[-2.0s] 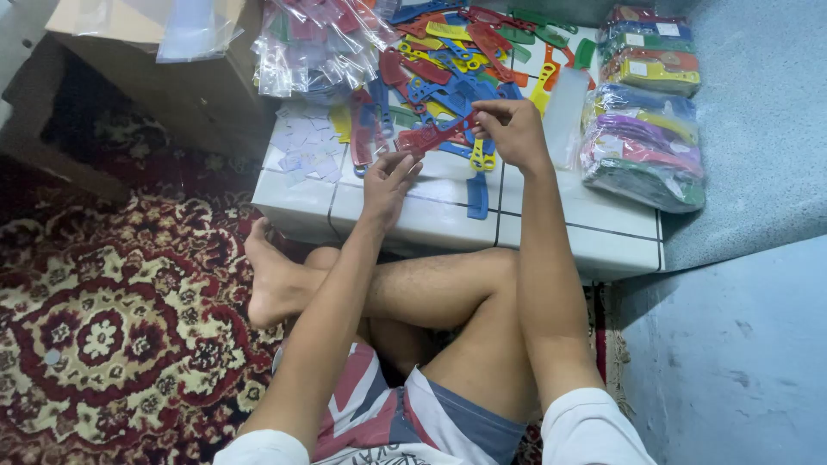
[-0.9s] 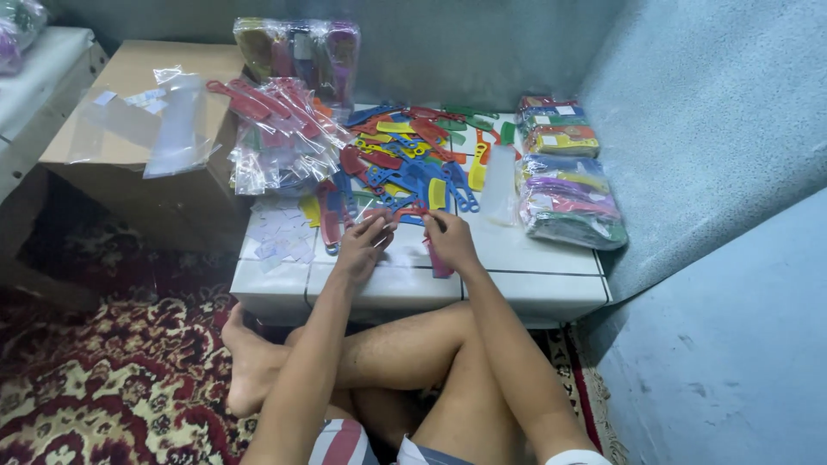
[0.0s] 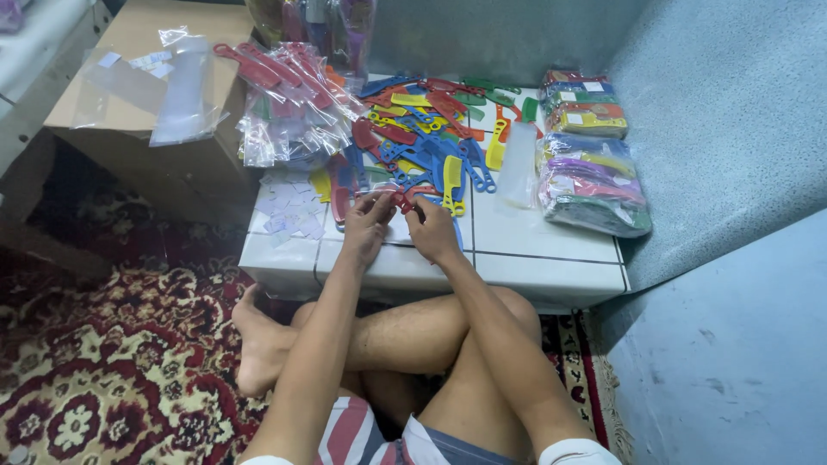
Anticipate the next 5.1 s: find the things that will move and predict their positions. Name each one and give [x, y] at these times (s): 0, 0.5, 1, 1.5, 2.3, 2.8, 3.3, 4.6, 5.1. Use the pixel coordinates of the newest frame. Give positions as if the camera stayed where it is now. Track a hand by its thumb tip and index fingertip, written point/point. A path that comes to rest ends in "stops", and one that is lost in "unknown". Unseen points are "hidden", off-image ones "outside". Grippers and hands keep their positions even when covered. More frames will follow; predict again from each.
red plastic comb: [410, 207] [415, 206] [409, 206] [407, 202] [428, 178] [418, 176] stops
clear plastic sleeve: [385, 198] [393, 199] [394, 197] [402, 196] [425, 179] [418, 179] stops
left hand: [387, 193]/[384, 192] [394, 197]/[388, 192] [390, 194]/[385, 190] [407, 205]/[399, 200] [429, 230]/[415, 201] [419, 216]/[409, 204] [412, 215]/[404, 194] [406, 208]/[399, 191] [391, 205]/[386, 190]
right hand: [410, 213]/[402, 212] [410, 208]/[408, 199] [410, 221]/[412, 205] [409, 220]/[411, 194] [428, 191]/[428, 185] [417, 196]/[418, 194] [413, 201]/[413, 199] [402, 205]/[404, 208] [401, 201]/[410, 200]

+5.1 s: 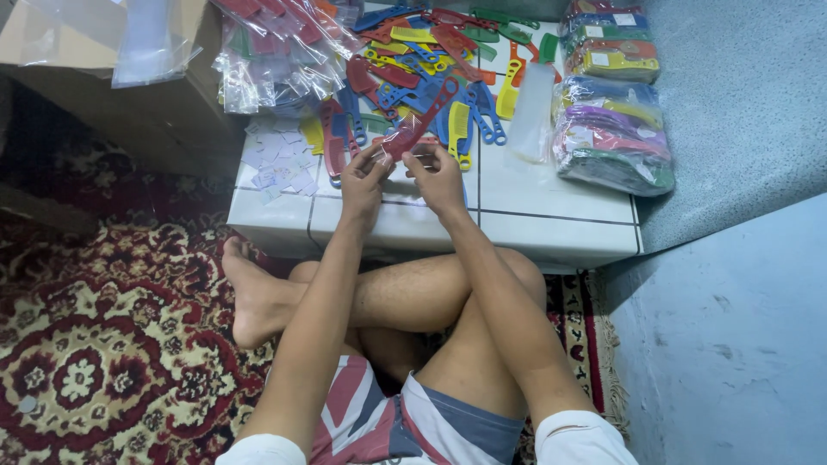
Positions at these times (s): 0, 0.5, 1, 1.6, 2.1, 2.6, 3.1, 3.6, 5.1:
red plastic comb: [419, 124] [423, 124] [425, 125] [429, 117] [354, 37] [269, 14] outside stops
clear plastic sleeve: [416, 127] [421, 127] [423, 128] [429, 120] [358, 41] [300, 27] [246, 14] [196, 1] [196, 1]
clear plastic sleeve: hidden hidden hidden hidden hidden hidden [534, 98] [536, 103] [385, 141]
left hand: [390, 157]/[384, 139] [395, 157]/[386, 142] [400, 158]/[391, 143] [404, 160]/[404, 147] [409, 175]/[405, 146] [407, 171]/[406, 149] [409, 171]/[408, 153] [412, 173]/[410, 156] [394, 155]/[390, 145]
right hand: [400, 153]/[411, 151] [407, 155]/[409, 153] [406, 159]/[406, 162] [420, 157]/[420, 154] [378, 65]/[378, 37] [396, 59]/[402, 48] [510, 147]/[521, 132] [519, 145]/[517, 139] [450, 96]/[462, 77]

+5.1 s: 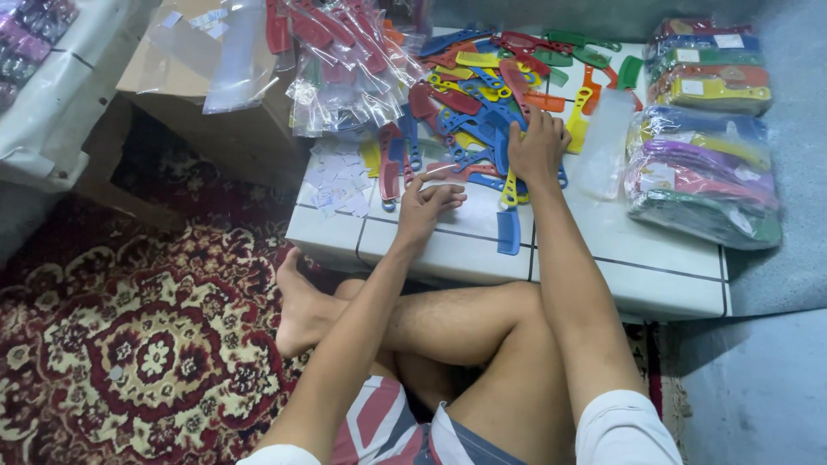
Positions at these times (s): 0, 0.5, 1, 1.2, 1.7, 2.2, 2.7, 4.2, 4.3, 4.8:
red plastic comb: [517, 87] [519, 108] [534, 99] [541, 103] [537, 113] [541, 97] [509, 104] [460, 213] stops
clear plastic sleeve: [439, 172] [442, 166] [442, 167] [439, 163] [459, 178] [458, 169] [423, 152] [415, 164] stops
yellow plastic comb: [510, 181] [509, 187] [504, 190] [497, 194] [485, 208] [469, 254] stops
yellow plastic comb: [578, 119] [553, 121] [520, 187] stops
blue plastic comb: [486, 181] [486, 181] [515, 196] [513, 198] [503, 206] [501, 213] [501, 213] hidden hidden hidden
left hand: [448, 186]/[445, 175] [453, 188]/[457, 178] [457, 190]/[457, 183] [447, 186]/[451, 178] [464, 198]/[467, 189] [469, 200]/[466, 186] [442, 182]/[444, 172] [434, 180]/[433, 175] stops
right hand: [514, 125]/[529, 106] [527, 136]/[530, 126] [531, 136]/[541, 125] [528, 141]/[542, 127] [536, 142]/[547, 136] [542, 132]/[551, 135] [526, 138]/[529, 132] [434, 203]/[442, 173] stops

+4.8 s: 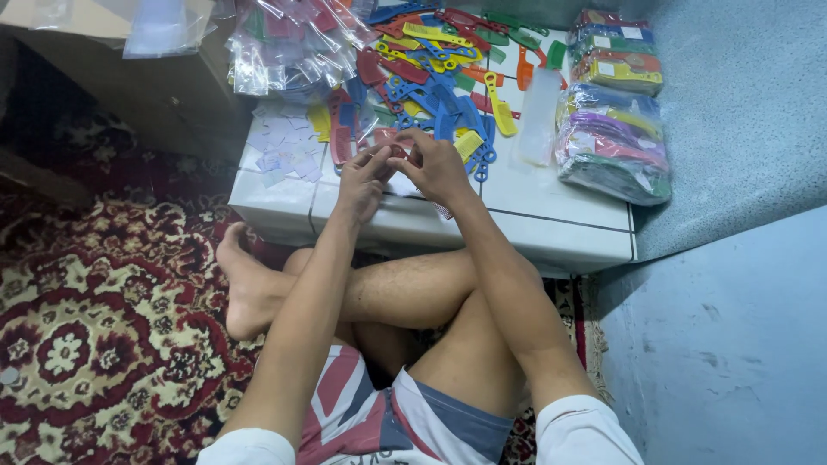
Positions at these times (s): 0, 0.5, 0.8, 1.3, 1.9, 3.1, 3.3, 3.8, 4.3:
red plastic comb: [415, 172] [422, 170] [418, 164] [416, 165] [420, 147] [418, 117] [419, 120] [431, 110] [428, 112]
clear plastic sleeve: [372, 129] [372, 125] [375, 126] [382, 129] [421, 125] [417, 119] [418, 123] [429, 114] [426, 116]
left hand: [389, 146]/[388, 144] [387, 144]/[386, 140] [396, 147]/[393, 141] [397, 149]/[394, 150] [417, 168]/[410, 153] [415, 165]/[403, 148] [416, 166]/[405, 150] [413, 162]/[407, 150] [402, 152]/[403, 149]
right hand: [391, 164]/[395, 141] [405, 162]/[401, 137] [402, 163]/[402, 139] [396, 165]/[401, 138] [425, 121]/[428, 113] [404, 134]/[412, 124] [407, 133]/[416, 125] [414, 126]/[423, 128] [406, 126]/[416, 129]

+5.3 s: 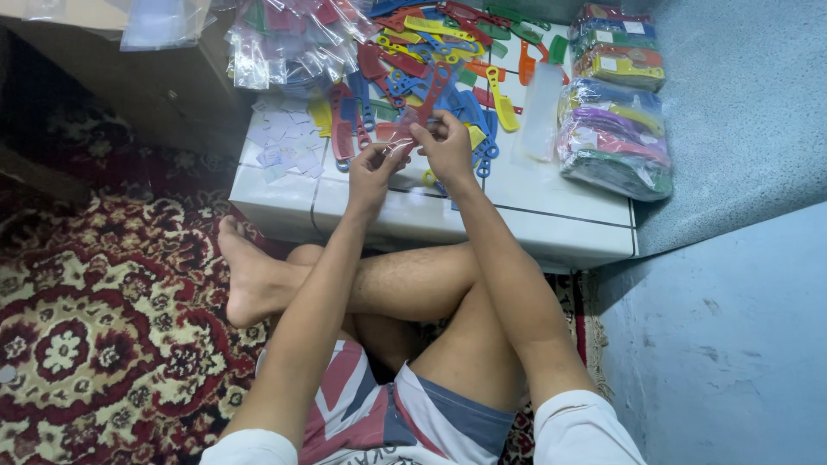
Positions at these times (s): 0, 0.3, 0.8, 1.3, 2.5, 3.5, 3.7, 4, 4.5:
left hand: [403, 148]/[400, 147] [402, 151]/[400, 148] [395, 148]/[392, 146] [394, 150]/[386, 135] [394, 144]/[389, 143] [404, 157]/[406, 158] [408, 156]/[408, 154] stops
right hand: [410, 124]/[418, 116] [412, 123]/[419, 115] [398, 130]/[407, 128] [402, 130]/[411, 124] [393, 147]/[401, 137] [371, 3]/[374, 7] [501, 101]/[507, 89] [527, 136]/[536, 109] [516, 108]/[518, 98]

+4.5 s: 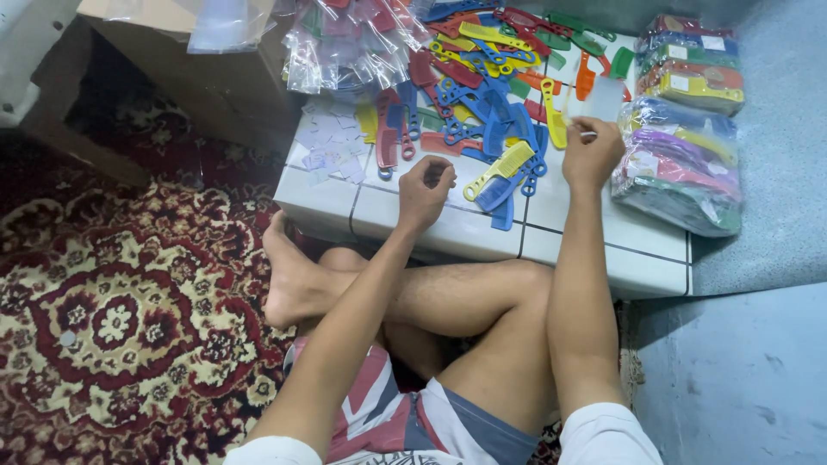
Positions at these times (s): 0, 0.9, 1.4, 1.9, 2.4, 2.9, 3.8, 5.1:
orange-red plastic comb: [445, 143] [445, 143] [454, 152] [460, 154] [479, 120] [469, 153] [512, 175] [511, 166]
clear plastic sleeve: [598, 106] [407, 134] [403, 127] [407, 118] [407, 121] [411, 115] [393, 102] [420, 124]
left hand: [452, 169]/[452, 167] [447, 162]/[440, 149] [444, 158]/[439, 149] [443, 159]/[439, 147] [453, 159]/[447, 144] [449, 152]/[446, 140] [455, 152]/[445, 141] [448, 160]/[445, 145]
right hand: [571, 130]/[575, 119] [473, 156]/[472, 137] [472, 155]/[474, 150] [473, 162]/[477, 153] [485, 134]/[488, 119] [449, 158]/[466, 159] [524, 160]/[502, 181] [520, 177]/[532, 163]

